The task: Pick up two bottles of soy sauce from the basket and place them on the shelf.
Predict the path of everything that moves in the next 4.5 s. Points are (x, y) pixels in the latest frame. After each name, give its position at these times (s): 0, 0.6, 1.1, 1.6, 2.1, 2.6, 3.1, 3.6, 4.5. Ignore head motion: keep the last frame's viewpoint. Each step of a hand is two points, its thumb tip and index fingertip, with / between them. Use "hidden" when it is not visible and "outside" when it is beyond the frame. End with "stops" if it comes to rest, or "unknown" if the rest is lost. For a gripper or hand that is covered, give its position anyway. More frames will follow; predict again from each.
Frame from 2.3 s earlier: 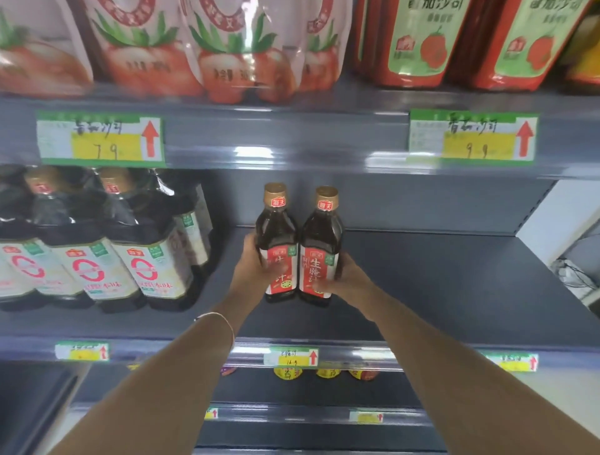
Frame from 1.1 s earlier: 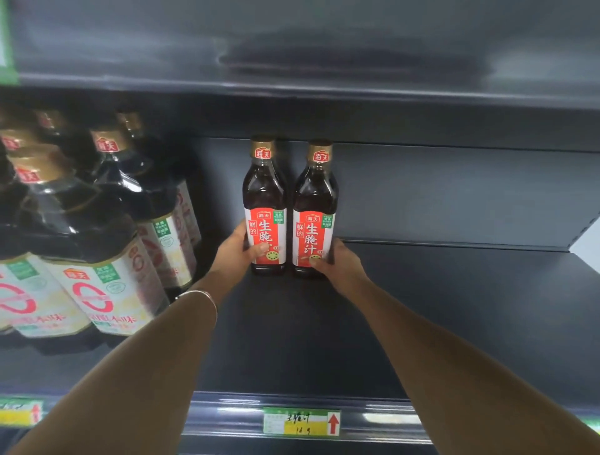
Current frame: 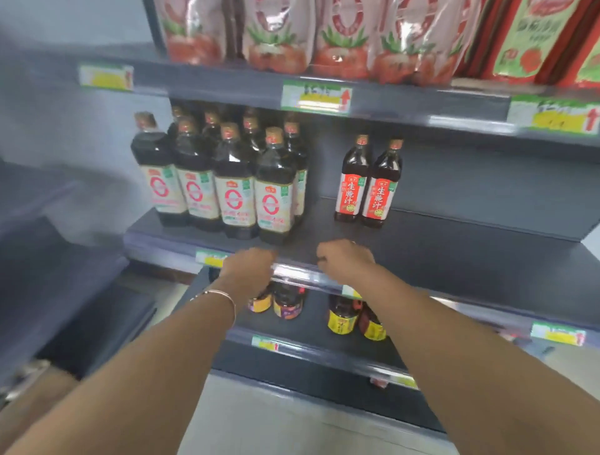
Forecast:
red-label soy sauce bottle: hidden hidden outside outside outside outside outside outside (93, 440)
left hand: (266, 263)/(267, 258) outside outside outside outside outside outside outside (23, 448)/(32, 385)
right hand: (325, 260)/(323, 259) outside outside outside outside outside outside outside (92, 429)/(133, 386)

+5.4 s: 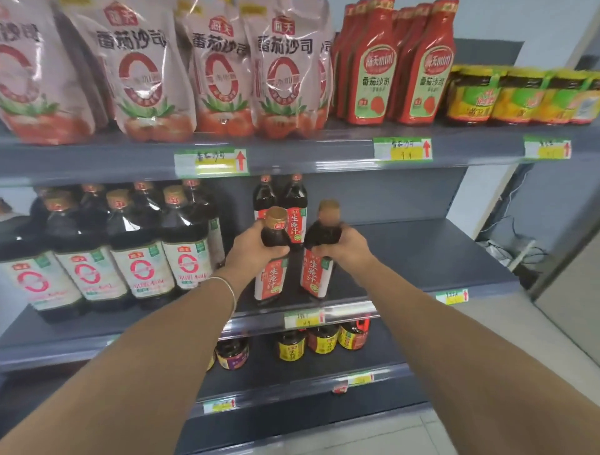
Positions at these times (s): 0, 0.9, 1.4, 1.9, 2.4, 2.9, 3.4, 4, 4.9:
red-label soy sauce bottle: (272, 256) (268, 237) (269, 231) (270, 216) stops
red-label soy sauce bottle: (321, 251) (307, 236) (301, 229) (302, 215) stops
left hand: (290, 248)/(273, 229) (275, 255)/(260, 236) (273, 246)/(263, 228) (271, 255)/(259, 250) (169, 353)/(168, 348) unknown
right hand: (312, 252)/(322, 233) (303, 264)/(308, 247) (299, 253)/(299, 237) (309, 261)/(318, 258) (226, 321)/(224, 312) outside unknown

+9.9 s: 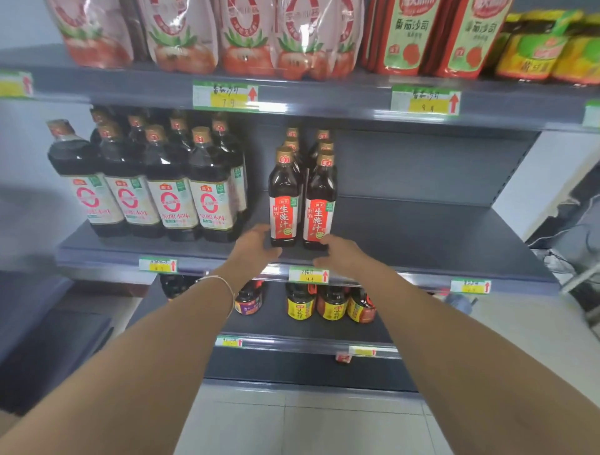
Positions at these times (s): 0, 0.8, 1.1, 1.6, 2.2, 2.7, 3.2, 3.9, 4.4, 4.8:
left hand: (280, 247)/(268, 227) (287, 198)/(279, 188) (287, 207)/(269, 189) (195, 303)/(197, 298) outside outside outside outside outside outside
right hand: (312, 260)/(320, 238) (320, 239)/(332, 229) (316, 240)/(327, 231) (259, 286)/(262, 276) outside outside outside outside outside outside

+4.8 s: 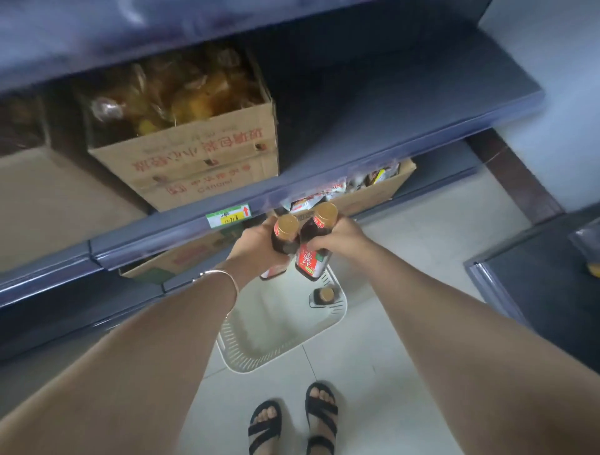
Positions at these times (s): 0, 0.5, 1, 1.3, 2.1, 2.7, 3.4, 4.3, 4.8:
red-label soy sauce bottle: (282, 244) (410, 237) hidden hidden hidden hidden hidden hidden hidden
red-label soy sauce bottle: (317, 241) (485, 262) hidden hidden hidden hidden hidden hidden hidden
left hand: (291, 254)/(286, 225) (480, 276)/(466, 199) unknown
right hand: (305, 248)/(311, 231) (514, 263)/(529, 233) unknown

